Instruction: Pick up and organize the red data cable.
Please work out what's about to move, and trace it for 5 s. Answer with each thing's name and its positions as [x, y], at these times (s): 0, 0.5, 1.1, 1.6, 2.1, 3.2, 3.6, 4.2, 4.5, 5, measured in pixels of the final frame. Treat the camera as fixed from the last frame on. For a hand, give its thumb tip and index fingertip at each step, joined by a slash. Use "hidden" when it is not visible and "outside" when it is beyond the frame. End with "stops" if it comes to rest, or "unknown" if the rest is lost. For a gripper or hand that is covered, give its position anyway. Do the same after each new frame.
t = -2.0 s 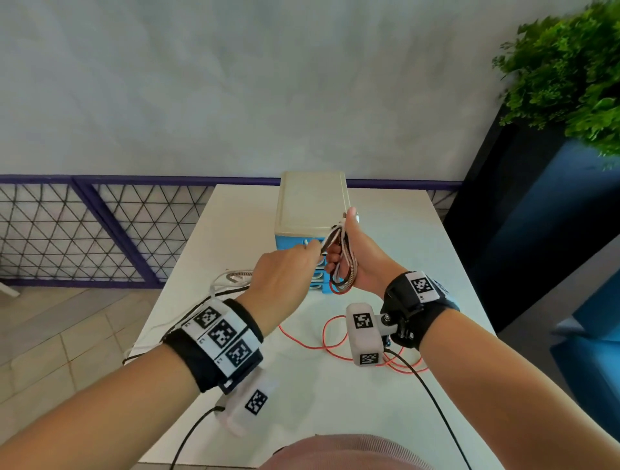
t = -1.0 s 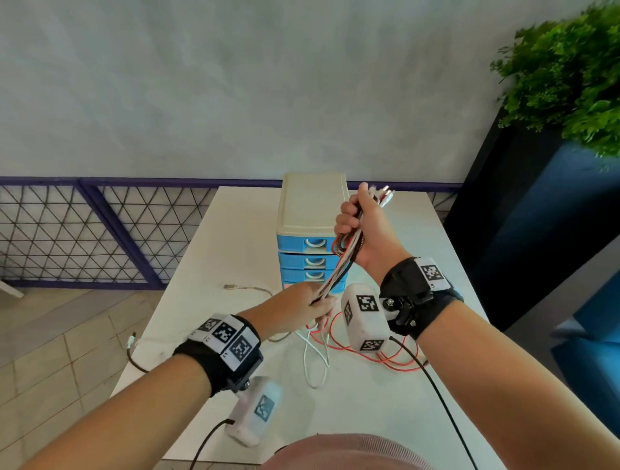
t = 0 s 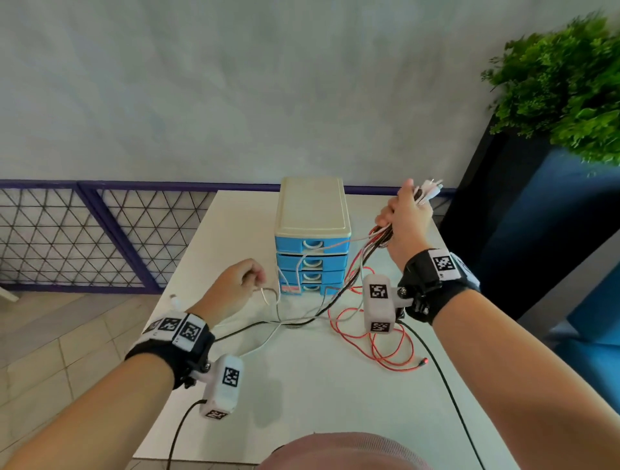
bundle of red, white and black data cables: [386, 231] [353, 239] [372, 237] [347, 262] [332, 276] [342, 282] [356, 267] [337, 253] [340, 261] [348, 245]
left hand: [247, 277]/[262, 282] [341, 229]/[346, 278] [327, 276]/[327, 297] [317, 269]/[326, 266] [322, 278]/[318, 245] [307, 247]/[296, 271] [296, 253]/[292, 274] [339, 253]/[325, 259] [332, 267]/[328, 267] [351, 299]/[333, 316]
right hand: [408, 181]/[403, 200] [361, 181]/[354, 200] [388, 180]/[382, 197] [326, 227]/[319, 238] [306, 249]/[298, 268] [313, 273]/[313, 279] [329, 249]/[331, 256] [350, 203]/[310, 234] [314, 235]/[318, 253] [351, 198]/[347, 216]

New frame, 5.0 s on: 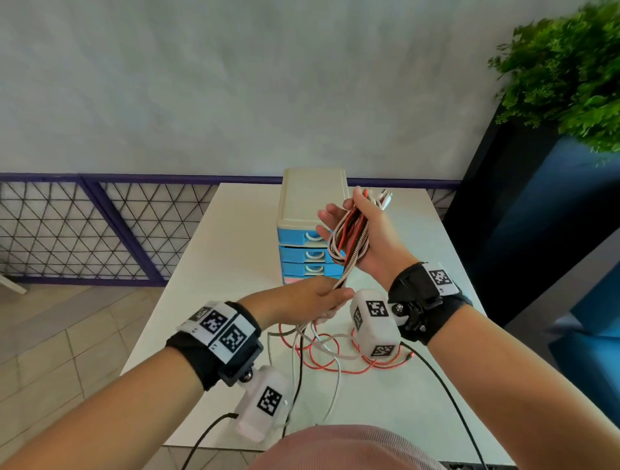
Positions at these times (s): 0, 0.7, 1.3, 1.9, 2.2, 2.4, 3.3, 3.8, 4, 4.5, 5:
bundle of red, white and black data cables: [351, 235] [377, 242] [361, 256] [336, 273] [345, 273] [356, 274] [385, 253] [341, 278] [348, 275] [353, 263] [338, 257]
left hand: [353, 290]/[336, 307] [302, 277]/[307, 291] [309, 260]/[298, 274] [312, 250]/[316, 260] [319, 262]/[297, 268] [301, 290]/[276, 295] [269, 289]/[256, 302] [318, 275]/[321, 262] [319, 277]/[311, 294] [296, 242]/[295, 271] [339, 246]/[330, 255]
right hand: [354, 189]/[349, 207] [388, 190]/[388, 209] [339, 227]/[338, 236] [311, 249]/[303, 260] [309, 265]/[299, 251] [322, 271]/[314, 256] [364, 237]/[361, 234] [313, 278]/[315, 285] [319, 269]/[322, 276] [334, 245]/[335, 251] [328, 209]/[312, 237]

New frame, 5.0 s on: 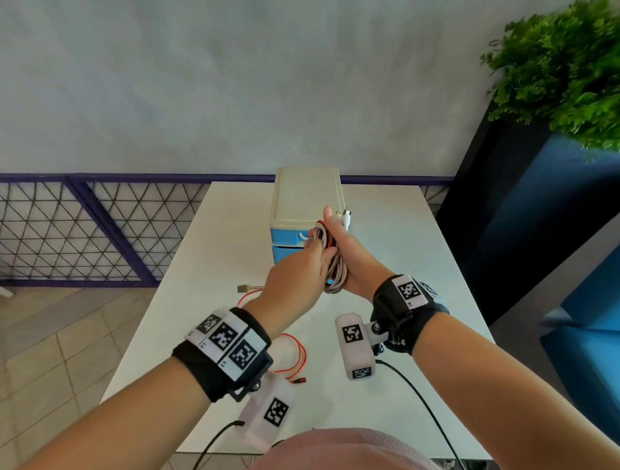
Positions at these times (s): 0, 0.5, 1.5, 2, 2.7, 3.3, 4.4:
bundle of red, white and black data cables: [332, 258] [339, 247] [367, 235] [336, 265] [327, 283] [339, 264] [366, 232]
left hand: [333, 248]/[324, 256] [333, 247]/[324, 255] [297, 266]/[301, 297] [302, 251]/[287, 265] [293, 202]/[304, 247] [296, 249]/[307, 250] [318, 292]/[317, 309]
right hand: [322, 210]/[306, 238] [313, 230]/[318, 236] [356, 202]/[363, 206] [313, 243]/[315, 251] [297, 274]/[296, 276] [318, 233]/[319, 246] [359, 205]/[359, 209]

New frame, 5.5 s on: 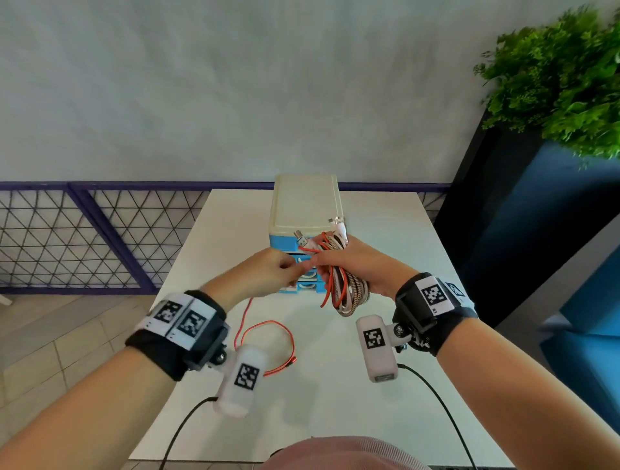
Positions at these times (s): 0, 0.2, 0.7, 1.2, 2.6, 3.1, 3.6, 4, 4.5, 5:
bundle of red, white and black data cables: [340, 276] [358, 263] [335, 264] [373, 235] [336, 270] [375, 239] [342, 277] [350, 276] [342, 267] [367, 249]
left hand: [310, 262]/[291, 284] [277, 252]/[284, 259] [337, 257]/[338, 269] [309, 298]/[308, 316] [333, 258]/[336, 268] [319, 294]/[319, 310] [316, 270]/[316, 267] [302, 256]/[293, 272] [327, 260]/[328, 267] [312, 290]/[312, 297]
right hand: [310, 261]/[312, 260] [332, 240]/[336, 245] [326, 217]/[315, 235] [361, 217]/[367, 213] [325, 225]/[309, 244] [366, 220]/[367, 221] [319, 258]/[313, 257] [325, 265]/[328, 265] [321, 232]/[316, 242] [354, 229]/[355, 229]

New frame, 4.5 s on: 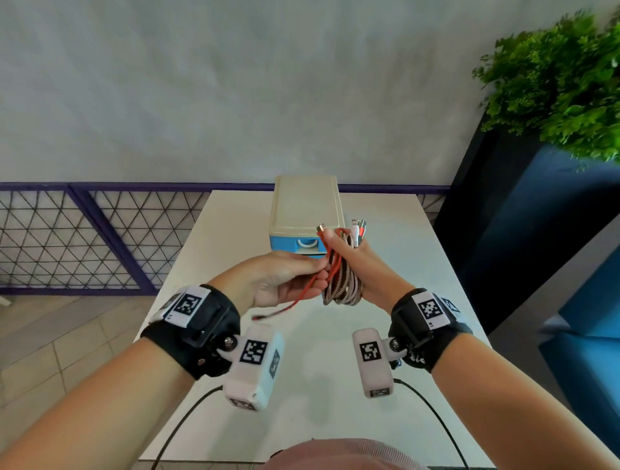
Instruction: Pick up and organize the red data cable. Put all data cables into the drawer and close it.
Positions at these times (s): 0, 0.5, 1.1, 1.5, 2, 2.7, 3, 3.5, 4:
bundle of red, white and black data cables: [342, 267] [366, 250] [329, 281] [332, 294] [333, 299] [308, 275] [301, 255] [296, 254] [323, 227]
blue plastic drawer: [304, 244] [304, 244] [304, 244] [304, 244] [304, 244] [304, 244] [304, 244] [300, 245] [304, 262]
left hand: [327, 260]/[328, 267] [312, 290]/[312, 296] [309, 266]/[302, 250] [300, 283]/[328, 239] [308, 280]/[310, 272] [293, 291]/[302, 284] [310, 270]/[307, 249] [280, 221]/[287, 226] [294, 280]/[296, 231]
right hand: [321, 232]/[316, 243] [353, 230]/[355, 230] [308, 275]/[305, 269] [304, 285]/[302, 285] [300, 294]/[310, 291] [318, 279]/[318, 265] [315, 263]/[311, 256] [321, 262]/[318, 259] [347, 243]/[352, 243]

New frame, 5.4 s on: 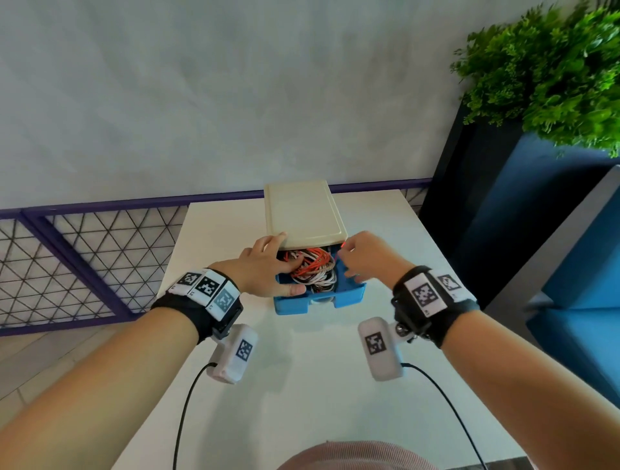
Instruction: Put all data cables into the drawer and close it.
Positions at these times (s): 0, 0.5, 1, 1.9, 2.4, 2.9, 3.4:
bundle of red, white and black data cables: [312, 268] [311, 268] [313, 267] [314, 268] [306, 261] [297, 262] hidden
blue plastic drawer: [318, 282] [318, 282] [318, 282] [318, 282] [314, 280] [312, 272] [310, 259]
left hand: [302, 290]/[302, 262] [308, 287]/[303, 264] [308, 284]/[303, 265] [309, 266]/[306, 268] [305, 297]/[294, 237] [303, 296]/[296, 244] [291, 258]/[293, 243]
right hand: [340, 254]/[342, 263] [340, 240]/[343, 241] [335, 240]/[344, 240] [314, 267]/[312, 263] [294, 278]/[291, 284] [301, 287]/[299, 275] [307, 251]/[308, 237]

